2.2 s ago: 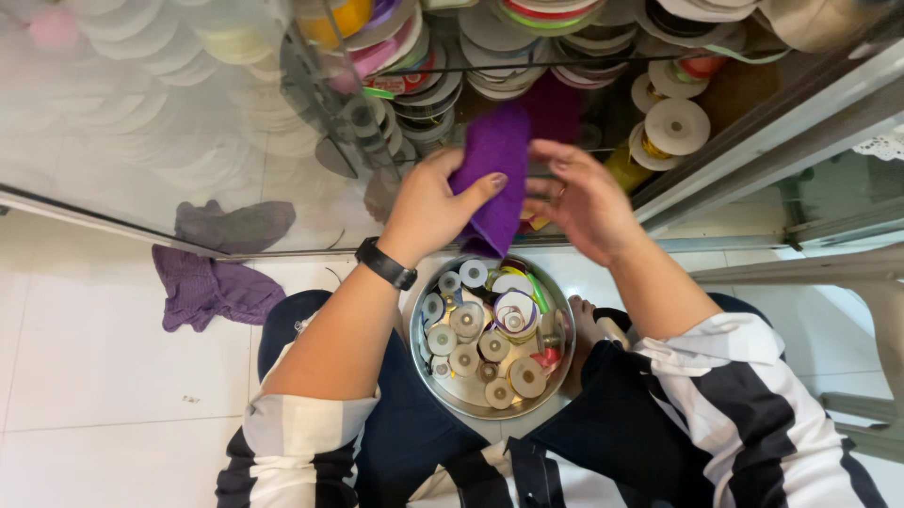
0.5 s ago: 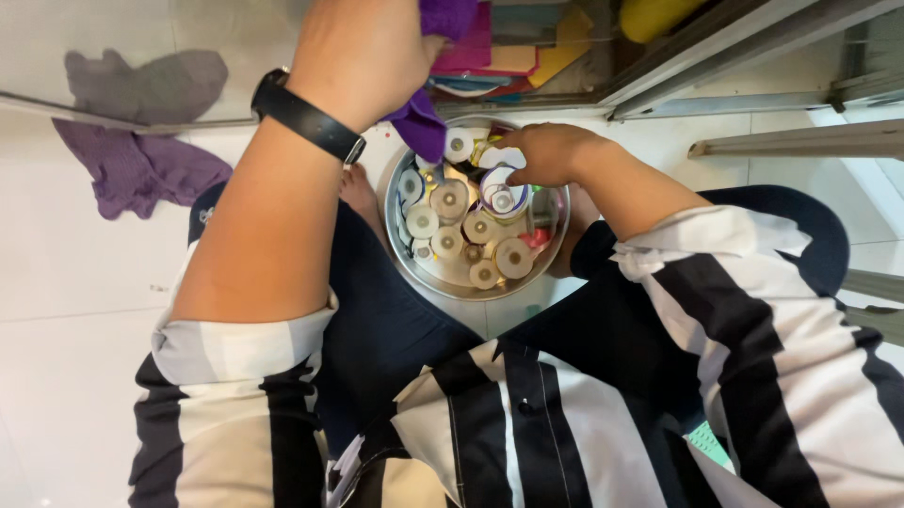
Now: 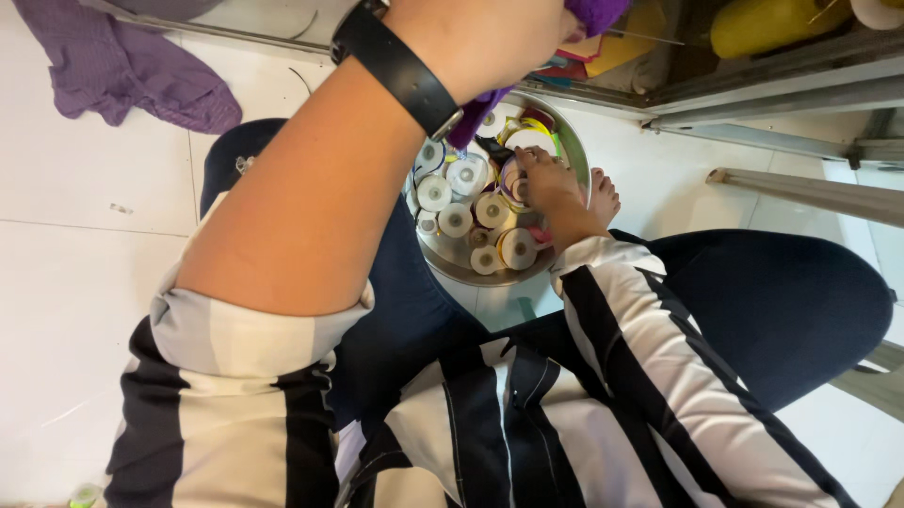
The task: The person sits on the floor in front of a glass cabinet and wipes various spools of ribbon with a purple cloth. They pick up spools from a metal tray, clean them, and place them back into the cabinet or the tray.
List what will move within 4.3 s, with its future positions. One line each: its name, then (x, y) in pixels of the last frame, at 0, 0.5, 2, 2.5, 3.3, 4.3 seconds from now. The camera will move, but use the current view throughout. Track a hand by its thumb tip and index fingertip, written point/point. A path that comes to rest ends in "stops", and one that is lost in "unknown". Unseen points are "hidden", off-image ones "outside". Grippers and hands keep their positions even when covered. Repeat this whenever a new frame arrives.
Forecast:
purple wiping cloth: (562, 34) (589, 28) (577, 72) (596, 105) (603, 52) outside
white spool of lavender ribbon: (513, 183) (526, 176) outside outside outside hidden
small spool of red ribbon: hidden hidden (830, 22) outside outside outside
right hand: (533, 198)/(514, 149) (511, 202)/(523, 176) (717, 40)/outside outside outside outside

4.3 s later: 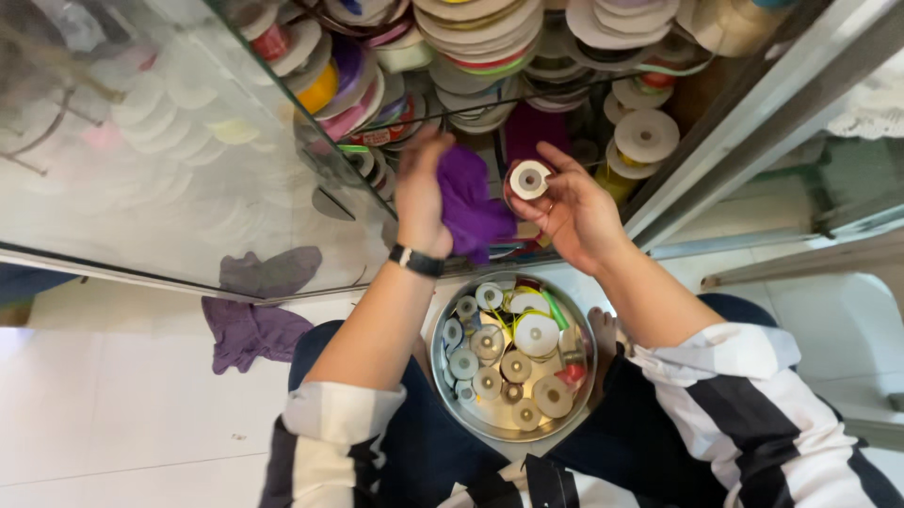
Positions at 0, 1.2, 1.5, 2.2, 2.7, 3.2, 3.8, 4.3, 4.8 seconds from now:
purple wiping cloth: (470, 205) (457, 246) (454, 256) (447, 254) (438, 254) (412, 238) (443, 263) (452, 261) (454, 251)
small spool of red ribbon: (530, 179) (501, 205) (499, 200) (492, 195) (474, 185) (443, 181) (486, 234) stops
left hand: (446, 146)/(434, 133) (493, 219)/(488, 203) (488, 214)/(481, 200) (482, 209)/(476, 195) (464, 199)/(458, 187) (436, 195)/(427, 181) (474, 261)/(474, 239) (478, 258)/(480, 236) (480, 258)/(482, 239)
right hand: (550, 191)/(541, 158) (515, 215)/(519, 194) (529, 199)/(530, 183) (524, 214)/(528, 175) (569, 180)/(571, 150) (574, 172)/(570, 130) (507, 239)/(512, 221) (503, 249)/(511, 229) (499, 249)/(506, 221)

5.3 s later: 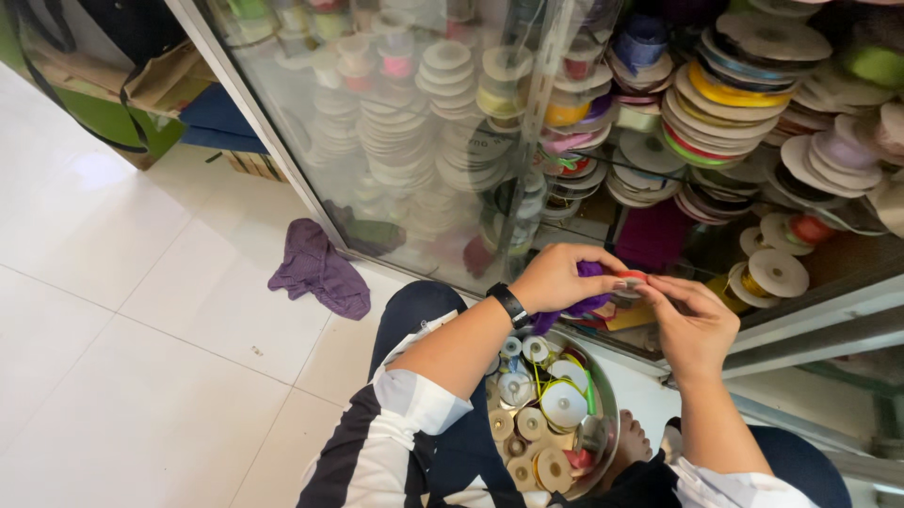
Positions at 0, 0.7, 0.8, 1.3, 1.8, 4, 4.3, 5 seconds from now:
purple wiping cloth: (582, 289) (596, 295) (593, 296) (594, 302) (588, 317) (605, 354) (588, 369) (656, 372)
small spool of red ribbon: (630, 282) (634, 284) (633, 282) (642, 274) (643, 269) (647, 143) stops
right hand: (640, 294)/(653, 287) (637, 299)/(649, 288) (638, 297)/(653, 287) (642, 292)/(661, 274) (645, 287)/(664, 276) (608, 380)/(588, 328) (596, 400)/(575, 360) (656, 397)/(634, 351)

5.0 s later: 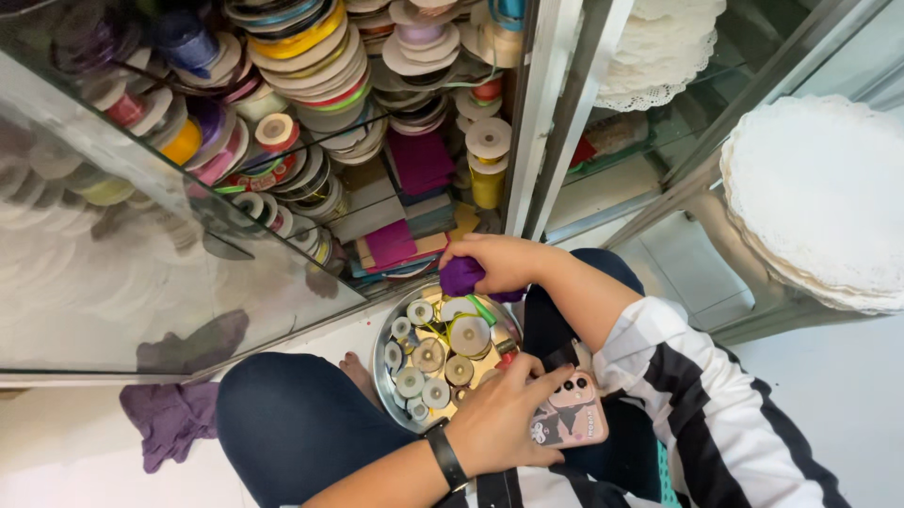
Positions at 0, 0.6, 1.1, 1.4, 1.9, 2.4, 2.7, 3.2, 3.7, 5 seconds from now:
purple wiping cloth: (466, 278) (427, 282) (405, 302) (404, 276) (355, 249) (310, 247) (319, 243) (322, 243) (330, 237) (318, 253)
large spool of yellow ribbon: (469, 336) (469, 336) (469, 336) (469, 336) (469, 336) (451, 340) (453, 348) (443, 361) (442, 367) (433, 349)
phone in pink patterned case: (568, 412) (737, 265) (767, 212) (767, 208) (767, 208) hidden hidden hidden hidden hidden
left hand: (561, 469)/(569, 374) (713, 315)/(745, 238) (795, 254)/(825, 221) (665, 233)/(683, 197) (352, 272)/(364, 229) (301, 266)/(316, 229) (310, 263)/(325, 225) (314, 261)/(326, 224) (322, 260)/(321, 241) (303, 259)/(315, 232)
right hand: (479, 297)/(442, 275) (451, 297)/(430, 280) (502, 263)/(490, 236) (453, 252)/(444, 221) (401, 253)/(389, 235) (452, 344)/(434, 317) (448, 355)/(447, 326) (447, 353)/(438, 335) (447, 373)/(426, 348) (441, 357)/(431, 328)

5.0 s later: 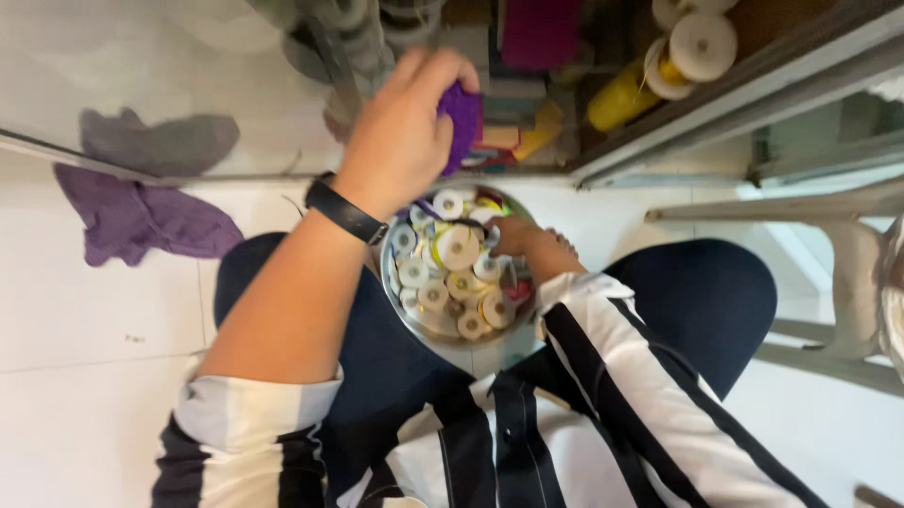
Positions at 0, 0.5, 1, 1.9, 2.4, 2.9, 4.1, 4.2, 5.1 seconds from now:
purple wiping cloth: (458, 124) (451, 108) (447, 143) (441, 197) (448, 170) (418, 192) (407, 177) (416, 184) (471, 184)
large spool of yellow ribbon: (456, 247) (456, 247) (441, 250) (506, 127) (508, 107) (539, 124) (558, 103) (556, 113) (549, 136)
right hand: (481, 267)/(475, 229) (475, 267)/(470, 238) (443, 249)/(454, 239) (558, 130)/(552, 97) (553, 153)/(568, 72) (576, 137)/(567, 118) (585, 125)/(607, 64) (577, 136)/(595, 79) (560, 154)/(563, 120)

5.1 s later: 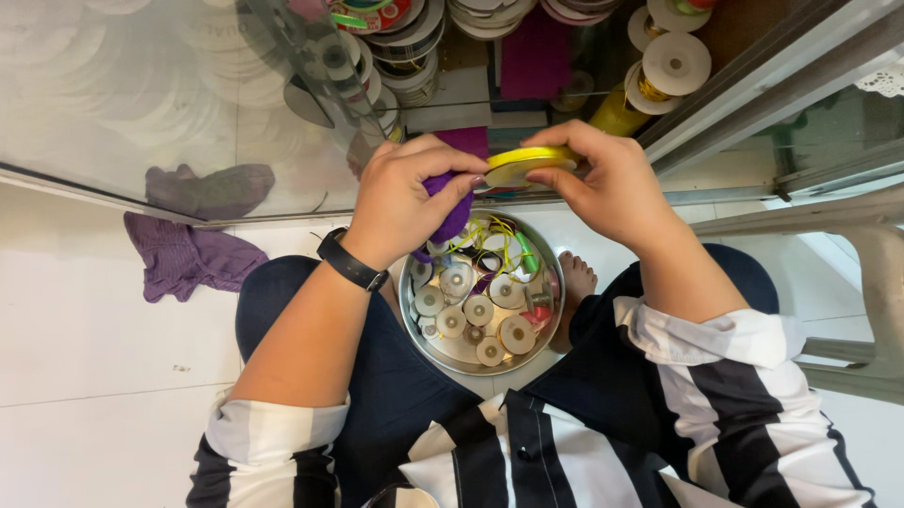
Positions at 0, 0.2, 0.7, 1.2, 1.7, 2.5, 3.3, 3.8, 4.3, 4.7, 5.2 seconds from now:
purple wiping cloth: (448, 209) (446, 205) (447, 195) (441, 202) (442, 197) (434, 215) (439, 217) (459, 204) (470, 204) (446, 179) (443, 182)
large spool of yellow ribbon: (528, 167) (525, 165) (512, 156) (516, 164) (514, 166) (508, 174) (512, 173) (535, 139) (539, 126) (510, 147) (513, 153)
left hand: (478, 184)/(488, 174) (479, 178)/(484, 168) (480, 168)/(476, 140) (479, 181)/(478, 143) (470, 164)/(473, 147) (472, 171)/(476, 153) (476, 175)/(480, 155) (480, 163)/(486, 153) (492, 159)/(482, 143) (481, 168)/(477, 141) (469, 154)/(473, 149)
right hand: (530, 179)/(529, 150) (526, 180)/(533, 145) (525, 167)/(545, 132) (522, 169)/(533, 112) (512, 174)/(531, 112) (506, 182)/(521, 122) (510, 182)/(524, 143) (559, 136)/(561, 115) (569, 127)/(566, 106) (509, 171)/(532, 114) (521, 168)/(531, 145)

